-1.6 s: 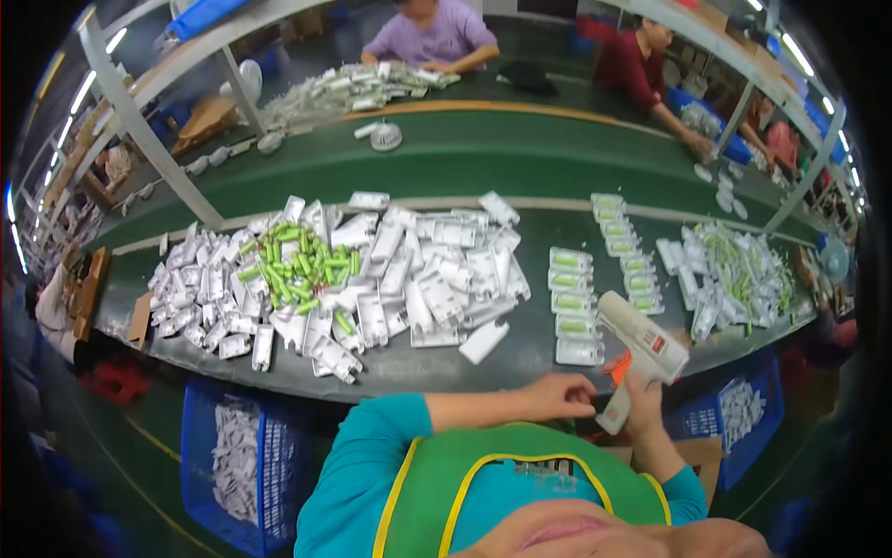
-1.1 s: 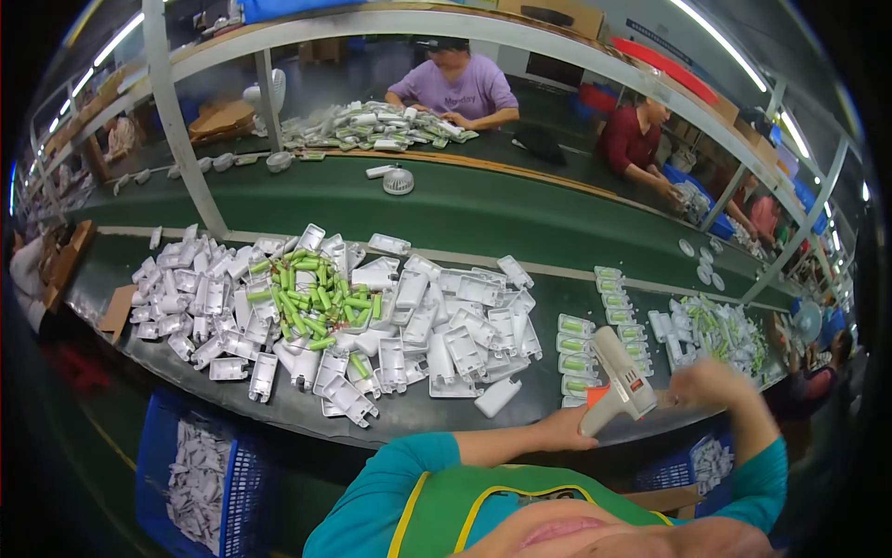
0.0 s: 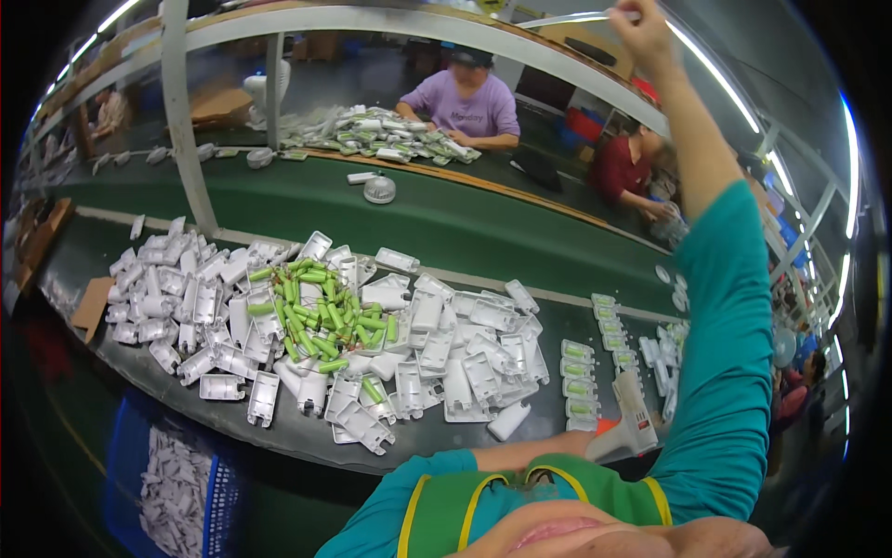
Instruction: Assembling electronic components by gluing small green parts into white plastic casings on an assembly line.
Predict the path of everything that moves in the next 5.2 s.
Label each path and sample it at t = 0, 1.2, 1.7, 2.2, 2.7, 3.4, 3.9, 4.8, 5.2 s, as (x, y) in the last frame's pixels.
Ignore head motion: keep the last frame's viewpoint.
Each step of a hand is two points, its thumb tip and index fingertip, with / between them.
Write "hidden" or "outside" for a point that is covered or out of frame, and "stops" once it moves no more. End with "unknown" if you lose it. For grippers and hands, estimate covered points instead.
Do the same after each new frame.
white hot glue gun with orange trigger: (633, 416) (616, 419) (627, 420) (641, 428) (629, 447) (628, 445) (642, 438) (644, 441) (633, 455)
translucent glue stick: (578, 18) (697, 483) (697, 482) (698, 474) (707, 476) (709, 472) (713, 462) (717, 467) (714, 476)
left hand: (593, 473)/(604, 448) (593, 478)/(590, 462) (604, 483)/(600, 451) (608, 485)/(600, 466) (573, 406)/(574, 403) (570, 409)/(574, 404) (425, 317)/(421, 310) (408, 310)/(399, 314) (425, 335)/(416, 329)
right hand: (630, 19)/(634, 7) (697, 470)/(690, 468) (684, 467)/(678, 460) (626, 454)/(619, 426) (615, 470)/(610, 454) (619, 466)/(613, 454) (640, 460)/(623, 451) (643, 462)/(625, 457) (627, 477)/(616, 467)

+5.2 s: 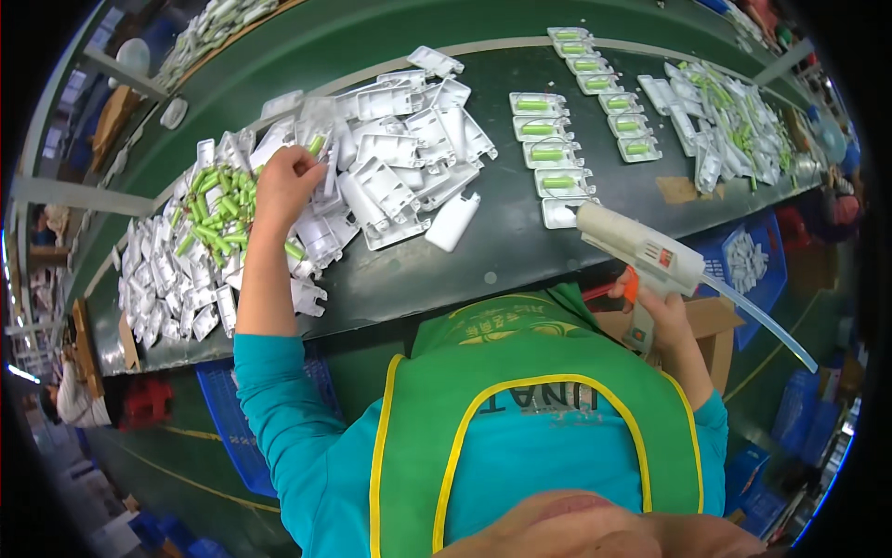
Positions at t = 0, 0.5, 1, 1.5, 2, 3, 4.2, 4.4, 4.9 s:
translucent glue stick: (764, 318) (761, 311) (768, 309) (762, 325) (758, 324) (762, 325) (755, 337) (754, 336) (761, 332)
green battery with wires: (316, 144) (467, 225) (523, 242) (574, 214) (568, 215) stops
left hand: (321, 169)/(310, 169) (431, 211)/(433, 206) (513, 255)/(515, 239) (562, 223)/(563, 211) (556, 222)/(555, 212) (560, 223)/(555, 213) (559, 223)/(554, 218) (558, 222)/(554, 217) (557, 220)/(556, 208)
right hand: (641, 291)/(628, 271) (627, 290)/(624, 269) (638, 295)/(633, 263) (645, 304)/(639, 276) (633, 301)/(634, 269) (642, 302)/(635, 270) (628, 306)/(633, 277) (627, 305)/(632, 276) (636, 312)/(631, 278)

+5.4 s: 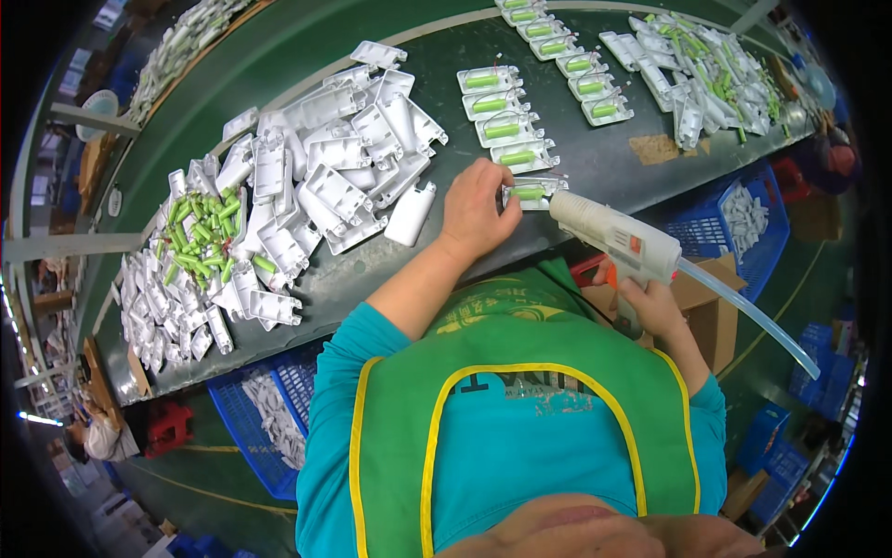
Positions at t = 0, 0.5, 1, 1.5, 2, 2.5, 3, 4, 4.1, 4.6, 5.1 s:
white hot glue gun with orange trigger: (624, 240) (621, 239) (623, 230) (656, 228) (681, 217) (683, 212) (693, 216) (706, 231) (702, 223) (714, 222) (720, 233)
translucent glue stick: (755, 312) (753, 309) (755, 300) (752, 286) (733, 294) (729, 291) (735, 297) (735, 308) (735, 303) (743, 309) (743, 314)
green battery with wires: (527, 193) (529, 193) (529, 192) (537, 190) (537, 190) (537, 190) (586, 189) (637, 157) stops
white plastic casing: (532, 193) (535, 193) (534, 192) (543, 190) (543, 190) (543, 190) (593, 191) (641, 157) stops
white casing with green battery: (521, 158) (521, 158) (521, 158) (521, 158) (521, 158) (531, 157) (579, 160) (628, 130) stops
white casing with green battery: (506, 130) (506, 130) (506, 130) (506, 130) (506, 130) (506, 130) (506, 130) (506, 130) (510, 131) (575, 195) (649, 182)
left hand: (514, 200)/(507, 186) (513, 197)/(505, 192) (513, 195)/(506, 187) (517, 218)/(512, 208) (504, 192)/(496, 182) (516, 187)/(505, 182) (555, 178)/(548, 175) (544, 162)/(541, 144) (495, 158)/(492, 142) (550, 218)/(546, 208) (631, 210)/(627, 200)
right hand: (617, 287)/(609, 253) (612, 283)/(607, 254) (614, 275)/(608, 248) (663, 271)/(628, 250) (692, 257)/(662, 235) (693, 253)/(668, 232) (697, 256)/(676, 235) (705, 269)/(689, 245) (705, 260)/(687, 236) (715, 263)/(699, 237) (719, 268)/(704, 244)

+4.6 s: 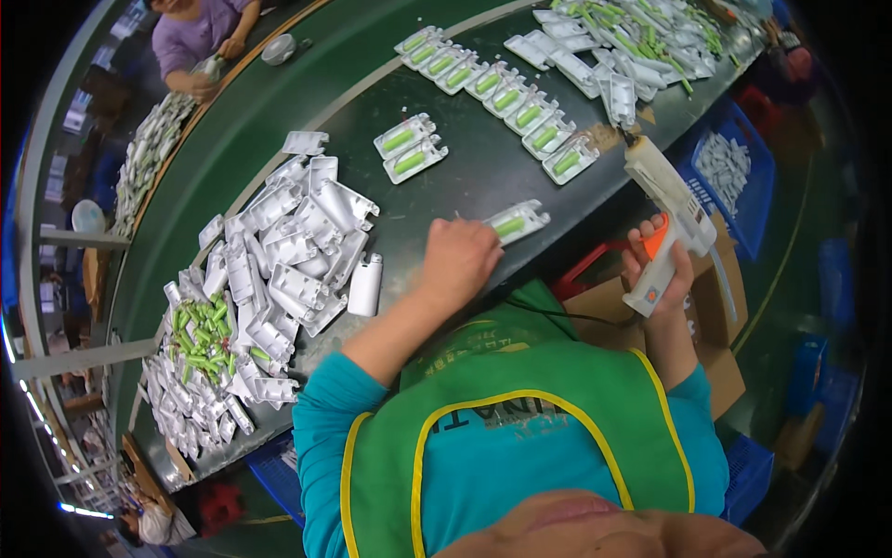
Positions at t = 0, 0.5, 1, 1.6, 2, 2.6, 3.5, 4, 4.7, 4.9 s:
white hot glue gun with orange trigger: (670, 201) (681, 209) (662, 202) (645, 197) (648, 202) (651, 208) (646, 198) (649, 195) (655, 188) (656, 181)
translucent glue stick: (726, 283) (728, 287) (714, 279) (695, 261) (692, 262) (692, 264) (693, 267) (696, 271) (701, 269) (705, 264)
white casing with green battery: (548, 137) (548, 137) (548, 137) (548, 137) (548, 137) (548, 137) (548, 137) (548, 137) (548, 137) (573, 131)
white casing with green battery: (514, 223) (593, 181) (601, 171) stops
white casing with green battery: (418, 42) (418, 42) (419, 41) (432, 41) (447, 36) (440, 34) stops
white casing with green battery: (426, 53) (426, 53) (426, 53) (436, 60) (450, 54) (449, 47) stops
white casing with green battery: (442, 63) (442, 63) (442, 63) (442, 63) (442, 63) (442, 63) (473, 54) stops
white casing with green battery: (460, 75) (460, 75) (460, 75) (460, 75) (460, 75) (460, 75) (490, 68) stops
white casing with green battery: (488, 84) (488, 84) (488, 84) (488, 84) (488, 84) (488, 84) (488, 84) (511, 81) stops
white casing with green battery: (509, 98) (509, 98) (509, 98) (509, 98) (509, 98) (509, 98) (509, 98) (530, 97) stops
white casing with green battery: (530, 116) (530, 116) (530, 116) (530, 116) (530, 116) (530, 116) (530, 116) (530, 116) (549, 117) (547, 114)
left hand: (499, 252)/(491, 244) (583, 216)/(576, 207) (416, 59)/(398, 40) (416, 29)/(415, 39) (435, 25)/(433, 35) (422, 19)/(415, 30) (462, 54)/(471, 82) (498, 79)/(505, 110) (541, 132)/(546, 164) (560, 147)/(565, 178)
right hand: (682, 244)/(658, 222) (689, 248)/(667, 227) (661, 240)/(645, 216) (639, 237)/(625, 214) (642, 241)/(628, 218) (643, 244)/(629, 222) (639, 237)/(625, 212) (641, 229)/(626, 205) (644, 219)/(631, 196) (645, 213)/(632, 191)

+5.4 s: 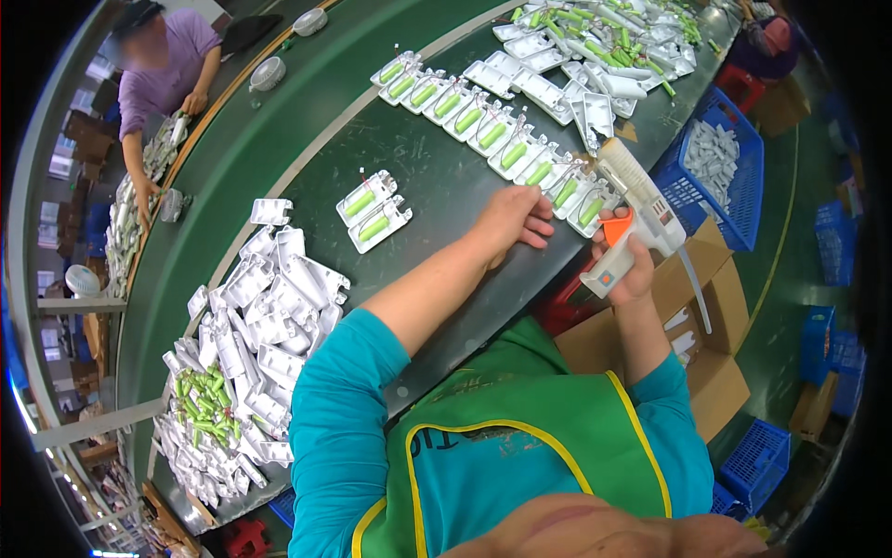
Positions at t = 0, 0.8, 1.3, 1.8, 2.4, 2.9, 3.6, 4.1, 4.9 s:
white hot glue gun with orange trigger: (644, 202) (646, 206) (626, 213) (580, 204) (571, 212) (570, 208) (570, 210) (565, 274) (566, 193)
translucent glue stick: (698, 289) (702, 283) (682, 296) (652, 271) (650, 278) (645, 267) (641, 267) (646, 276) (651, 271)
green battery with wires: (564, 193) (545, 187) (545, 187) (545, 187) hidden hidden hidden hidden hidden
white plastic casing: (569, 191) (547, 186) (547, 186) (547, 186) hidden hidden hidden hidden hidden
white casing with green battery: (379, 226) (379, 226) (379, 226) (379, 226) (389, 220) (372, 147) (383, 125) (379, 125) (373, 124)
white casing with green battery: (365, 199) (365, 199) (365, 199) (365, 199) (372, 194) (354, 127) (363, 107) stops
left hand: (537, 188)/(547, 208) (474, 279)/(473, 264) (495, 208)/(494, 195) (357, 248)/(334, 220) (355, 222)/(359, 219) (346, 150)/(340, 150) (355, 124)/(350, 123) (210, 526)/(35, 287) outside
right hand: (634, 236)/(618, 211) (648, 251)/(623, 220) (631, 259)/(607, 228) (592, 250)/(562, 221) (575, 263)/(550, 234) (579, 262)/(552, 236) (578, 260)/(553, 235) (579, 248)/(555, 221) (572, 230)/(547, 205)

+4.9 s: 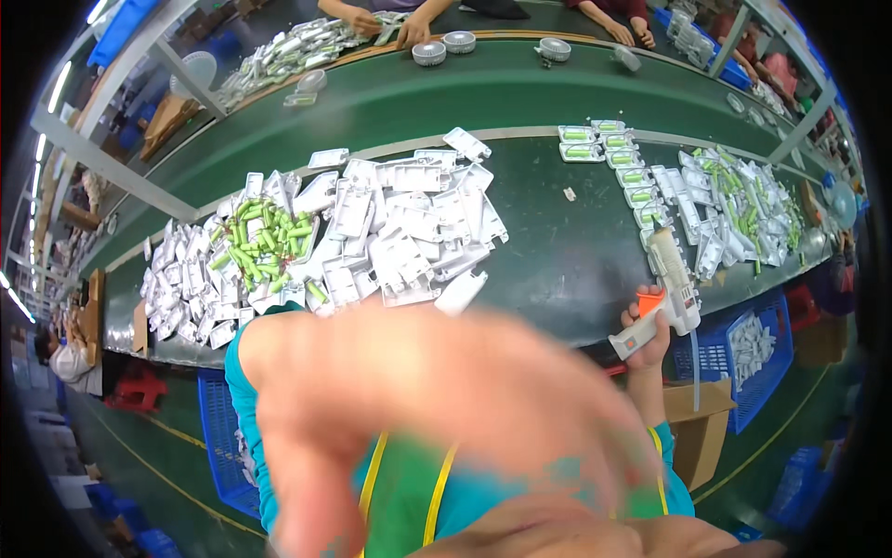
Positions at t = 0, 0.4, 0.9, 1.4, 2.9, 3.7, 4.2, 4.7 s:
smooth white plastic casing: (461, 292) (461, 292) (465, 300) (469, 312) stops
white plastic casing: hidden (436, 261) (478, 258) (506, 273) (503, 279) stops
left hand: (334, 481)/(532, 372) (316, 550)/outside (492, 256)/(487, 204) (536, 226)/(548, 212) (551, 202)/(566, 206) (566, 226)/(569, 212) (555, 232)/(564, 215) (567, 232)/(572, 211)

